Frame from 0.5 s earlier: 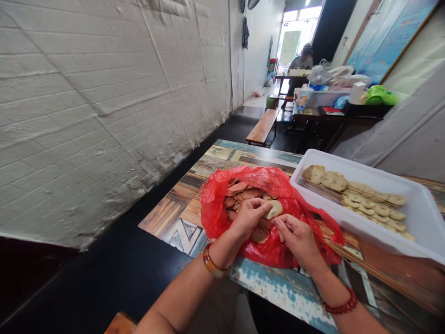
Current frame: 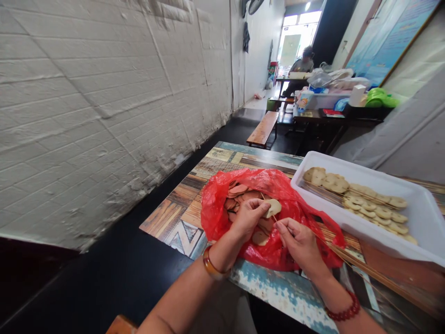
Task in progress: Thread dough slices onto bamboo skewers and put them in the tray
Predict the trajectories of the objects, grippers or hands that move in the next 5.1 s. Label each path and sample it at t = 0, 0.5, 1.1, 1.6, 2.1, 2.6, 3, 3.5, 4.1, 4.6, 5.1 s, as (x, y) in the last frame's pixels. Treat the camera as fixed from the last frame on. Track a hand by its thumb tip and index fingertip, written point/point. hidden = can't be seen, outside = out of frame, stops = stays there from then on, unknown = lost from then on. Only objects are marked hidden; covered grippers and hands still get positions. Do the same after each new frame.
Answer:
bamboo skewer: (275, 220) (277, 220) (294, 214) (294, 215) (292, 216) (295, 215) (293, 217) (279, 224) stops
pale oval dough slice: (273, 208) (275, 212) (290, 204) (289, 206) (288, 206) (290, 206) (288, 209) (275, 215) (271, 217) stops
small pale dough slice: hidden hidden hidden hidden hidden (271, 216) (266, 198) (259, 193) stops
left hand: (272, 204)/(270, 211) (277, 208)/(274, 214) (258, 197)/(260, 197) (265, 221)/(264, 222) (262, 220)/(264, 217) (264, 219)/(263, 218) (266, 202)/(265, 198) (260, 196)/(258, 194) (256, 196)/(255, 195) (257, 196)/(255, 194) (258, 199)/(259, 198)
right hand: (278, 223)/(277, 234) (277, 221)/(278, 234) (296, 214)/(294, 225) (295, 217)/(291, 224) (294, 215)/(292, 227) (297, 215)/(293, 227) (294, 219)/(290, 228) (280, 227)/(279, 237) (277, 229)/(276, 238) stops

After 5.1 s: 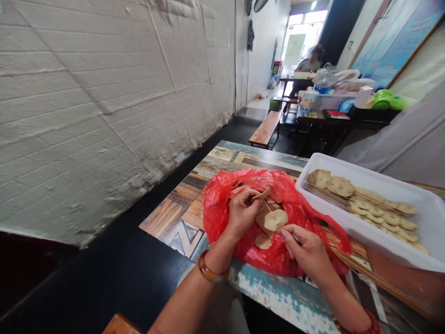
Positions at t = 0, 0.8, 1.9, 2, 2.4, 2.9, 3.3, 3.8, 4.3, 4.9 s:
right hand: (282, 231)/(279, 241) (281, 231)/(278, 239) (282, 234)/(278, 235) (281, 233)/(278, 236) (280, 233)/(276, 236) (280, 232)/(276, 235) (281, 232)/(276, 239) (281, 232)/(277, 240) (277, 232)/(272, 234) (278, 233)/(273, 238)

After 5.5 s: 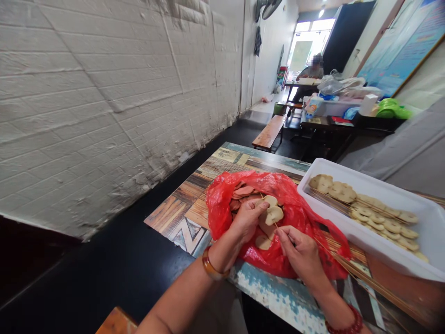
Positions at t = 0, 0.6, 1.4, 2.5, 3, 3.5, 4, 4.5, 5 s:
bamboo skewer: (276, 225) (276, 223) (272, 223) (276, 228) (289, 228) (292, 226) (297, 224) (293, 221) (292, 229)
pale oval dough slice: (273, 215) (272, 210) (267, 211) (275, 220) (285, 219) (288, 217) (292, 215) (289, 212) (286, 220)
small pale dough slice: (269, 202) (265, 198) (261, 197) (268, 207) (280, 206) (281, 206) (287, 205) (284, 203) (280, 210)
left hand: (271, 202)/(275, 206) (269, 202)/(271, 199) (262, 197)/(268, 197) (273, 208)/(278, 206) (253, 202)/(254, 197) unknown
right hand: (280, 231)/(276, 239) (278, 230)/(274, 235) (274, 232)/(270, 237) (276, 231)/(274, 242) (290, 230)/(285, 236) (293, 228)/(287, 236) (299, 226)/(294, 239) (296, 223)/(288, 232) (293, 233)/(286, 238)

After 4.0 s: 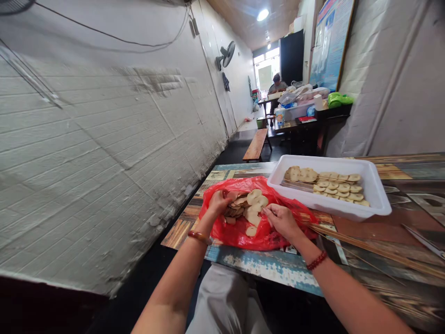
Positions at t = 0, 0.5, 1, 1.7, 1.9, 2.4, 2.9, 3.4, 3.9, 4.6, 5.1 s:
bamboo skewer: (264, 208) (263, 207) (264, 213) (264, 213) (267, 208) (266, 209) (265, 215) (261, 219) (261, 219) (260, 217) (258, 217)
pale oval dough slice: (259, 202) (258, 202) (258, 208) (259, 206) (262, 202) (263, 202) (261, 210) (257, 215) (257, 215) (257, 213) (255, 212)
small pale dough slice: (254, 197) (253, 196) (252, 202) (253, 199) (258, 195) (258, 194) (256, 202) (253, 206) stops
pale round dough slice: hidden hidden hidden (234, 206) (241, 204) (238, 190) stops
right hand: (264, 208)/(266, 219) (263, 207)/(262, 216) (263, 215)/(263, 221) (263, 213)/(264, 220) (267, 208)/(266, 212) (265, 209)/(266, 215) (262, 216)/(265, 224) (259, 220)/(263, 229) (260, 222)/(261, 228) (258, 219)/(262, 230) (257, 217)/(260, 228)

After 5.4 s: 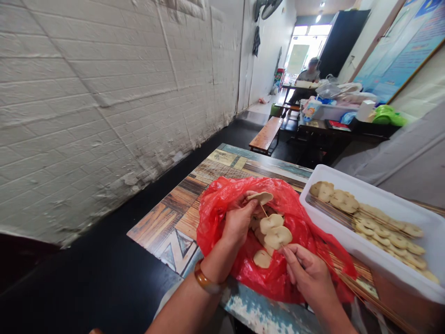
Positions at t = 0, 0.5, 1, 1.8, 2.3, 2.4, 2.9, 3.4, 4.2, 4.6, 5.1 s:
pale round dough slice: (260, 197) (261, 197) (261, 198) (262, 199) (262, 202) (262, 202) (261, 202) (262, 202) (267, 203) stops
left hand: (260, 200)/(258, 196) (262, 199)/(258, 195) (263, 200)/(258, 195) (261, 200)/(258, 198) (261, 202)/(258, 201) (259, 200)/(259, 201) (257, 198)/(258, 200) (261, 201)/(258, 201) (264, 202)/(263, 203) (266, 205)/(265, 207) (264, 202)/(263, 202)

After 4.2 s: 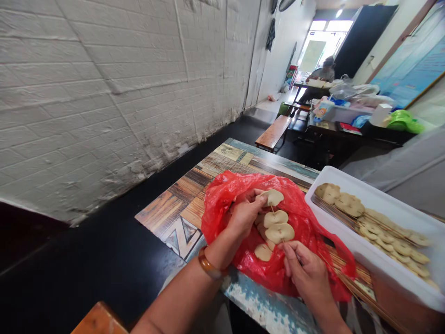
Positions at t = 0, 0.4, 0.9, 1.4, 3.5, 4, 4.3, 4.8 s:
bamboo skewer: (284, 242) (285, 241) (283, 241) (283, 241) (282, 240) (287, 236) (284, 233) (285, 233)
pale oval dough slice: (280, 233) (281, 231) (280, 232) (280, 232) (280, 230) (283, 227) (279, 220) (283, 219)
small pale dough slice: (276, 219) (277, 217) (275, 218) (275, 218) (277, 217) (281, 213) (278, 205) (279, 205)
left hand: (270, 196)/(269, 198) (272, 199)/(270, 202) (270, 196)/(269, 197) (272, 198)/(270, 199) (277, 207)/(273, 203) (280, 200)/(285, 202) (273, 197)/(279, 198) (284, 205)/(288, 206)
right hand: (285, 247)/(283, 261) (286, 245)/(283, 257) (284, 245)/(281, 258) (284, 245)/(281, 255) (284, 245)/(279, 248) (287, 241)/(281, 244) (287, 243)/(279, 244) (287, 241)/(281, 248)

